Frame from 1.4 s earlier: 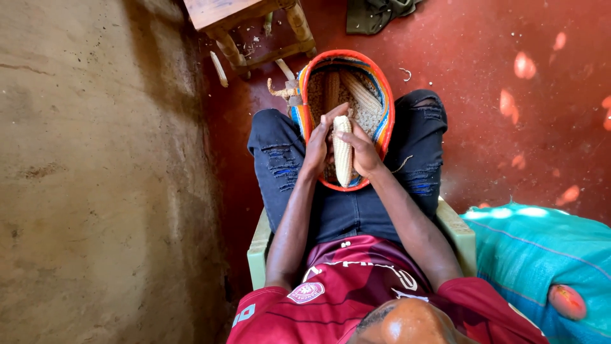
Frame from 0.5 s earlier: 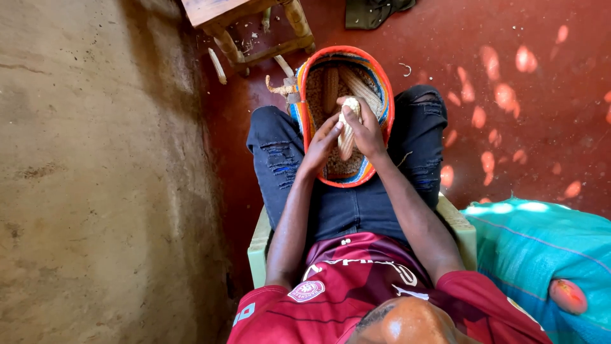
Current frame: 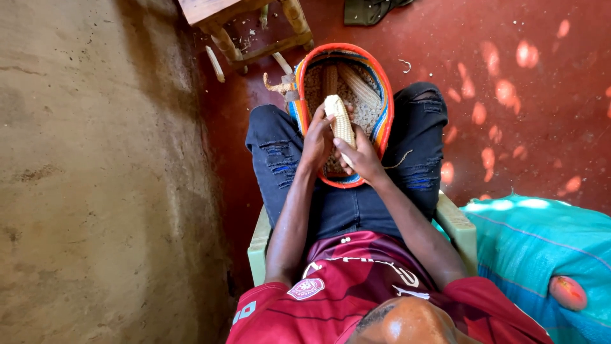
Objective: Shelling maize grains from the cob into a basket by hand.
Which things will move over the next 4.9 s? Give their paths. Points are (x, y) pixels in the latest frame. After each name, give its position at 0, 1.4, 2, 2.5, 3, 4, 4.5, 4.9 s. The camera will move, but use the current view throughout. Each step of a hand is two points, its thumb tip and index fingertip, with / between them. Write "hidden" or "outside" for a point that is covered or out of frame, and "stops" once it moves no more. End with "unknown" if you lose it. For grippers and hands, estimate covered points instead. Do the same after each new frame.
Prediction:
white maize cob: (342, 131) (343, 140) (353, 155) (355, 146) (357, 146) (337, 125) (347, 141) (344, 140)
left hand: (334, 118)/(336, 100) (340, 118)/(335, 101) (345, 116)/(358, 113) (331, 112)/(342, 104) (334, 115)/(342, 106) (332, 120)/(336, 107) (342, 123)/(341, 108) (343, 121)/(340, 102)
right hand: (336, 139)/(340, 127) (338, 145)/(340, 143) (342, 133)/(343, 127) (343, 124)/(342, 120) (345, 122)/(345, 121) (331, 131)/(339, 116) (349, 147)/(340, 156) (346, 145)/(338, 157)

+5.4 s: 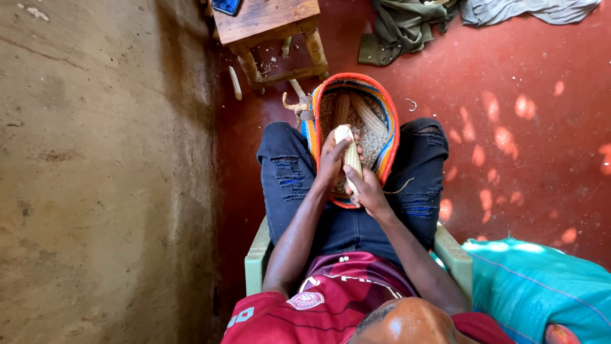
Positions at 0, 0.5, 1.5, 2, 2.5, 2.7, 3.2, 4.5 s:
left hand: (351, 139)/(349, 126) (351, 139)/(350, 128) (349, 142)/(341, 120) (352, 144)/(344, 117) (344, 143)/(338, 113) (346, 137)/(341, 116) (340, 133)/(353, 129) (345, 133)/(359, 132)
right hand: (348, 167)/(344, 172) (346, 166)/(345, 173) (342, 170)/(352, 163) (343, 170)/(354, 163) (341, 162)/(343, 161) (341, 164)/(344, 162) (350, 161)/(341, 166) (353, 156)/(344, 151)

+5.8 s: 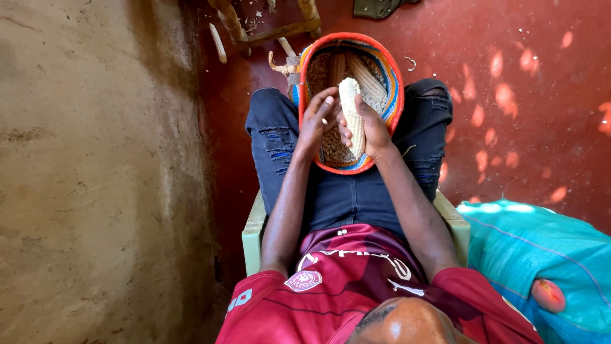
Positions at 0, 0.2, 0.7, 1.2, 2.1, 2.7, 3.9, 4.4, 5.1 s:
white maize cob: (353, 117) (347, 118) (347, 112) (336, 110) (344, 110) (342, 111) (353, 127) (352, 127) (347, 119)
left hand: (334, 101)/(337, 88) (337, 100)/(342, 92) (352, 116)/(348, 100) (345, 104)/(342, 98) (340, 105)/(344, 88) (350, 110)/(348, 93) (344, 103)/(353, 105) (346, 100)/(358, 91) (342, 98)/(351, 90)
right hand: (356, 97)/(337, 103) (340, 110)/(335, 106) (359, 95)/(341, 110) (331, 134)/(331, 134) (340, 135)/(336, 134) (335, 134)/(339, 137) (344, 123)/(342, 112) (339, 120)/(342, 111) (337, 129)/(342, 112)

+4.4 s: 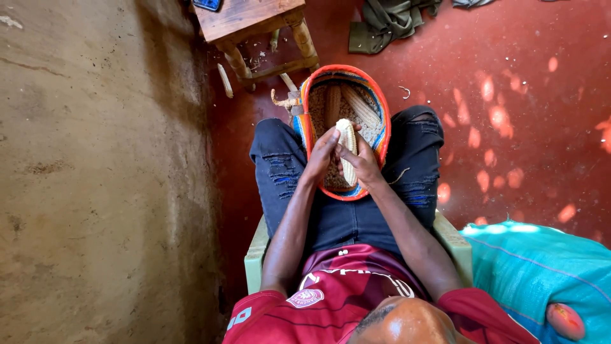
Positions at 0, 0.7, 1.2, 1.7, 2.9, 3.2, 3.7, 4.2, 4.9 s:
white maize cob: (347, 152) (344, 145) (350, 143) (349, 139) (338, 132) (334, 137) stops
left hand: (340, 128)/(351, 120) (338, 126)/(346, 118) (341, 126)/(349, 115) (339, 131)/(344, 121) (336, 130)/(343, 118) (340, 128)/(342, 126) (333, 126)/(342, 122) (341, 134)/(339, 123) (340, 132)/(344, 126)
right hand: (335, 146)/(338, 138) (334, 154)/(339, 139) (340, 142)/(339, 140) (343, 135)/(341, 135) (344, 145)/(335, 144) (342, 149)/(334, 153) (346, 141)/(333, 156) stops

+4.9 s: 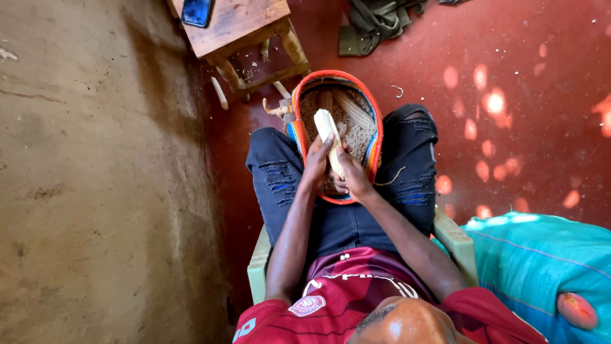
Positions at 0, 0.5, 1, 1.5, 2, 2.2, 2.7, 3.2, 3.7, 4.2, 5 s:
right hand: (341, 145)/(331, 160) (340, 144)/(331, 158) (345, 141)/(326, 153) (339, 146)/(325, 154) (345, 142)/(327, 152) (341, 147)/(331, 154) (327, 157)/(325, 148) (327, 161)/(326, 158) (327, 164)/(331, 152) (330, 161)/(328, 149) (330, 159)/(324, 155)

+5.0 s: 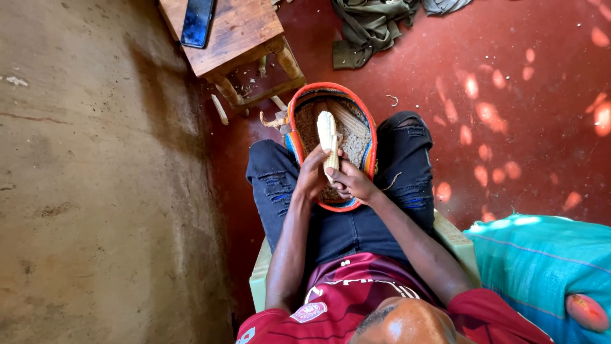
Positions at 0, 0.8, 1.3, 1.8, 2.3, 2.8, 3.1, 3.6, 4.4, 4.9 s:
white maize cob: (328, 145) (319, 143) (317, 141) (317, 141) (320, 141) stops
left hand: (331, 148)/(336, 142) (328, 143)/(326, 142) (322, 144)/(318, 133) (324, 145)/(321, 133) stops
right hand: (326, 168)/(321, 164) (326, 169)/(329, 166) (341, 153)/(337, 160) (338, 156)/(335, 159) (337, 157)/(333, 159) (329, 169)/(328, 172) (327, 173)/(327, 176) (325, 175)/(328, 179) (326, 173)/(328, 178) (330, 170)/(331, 181)

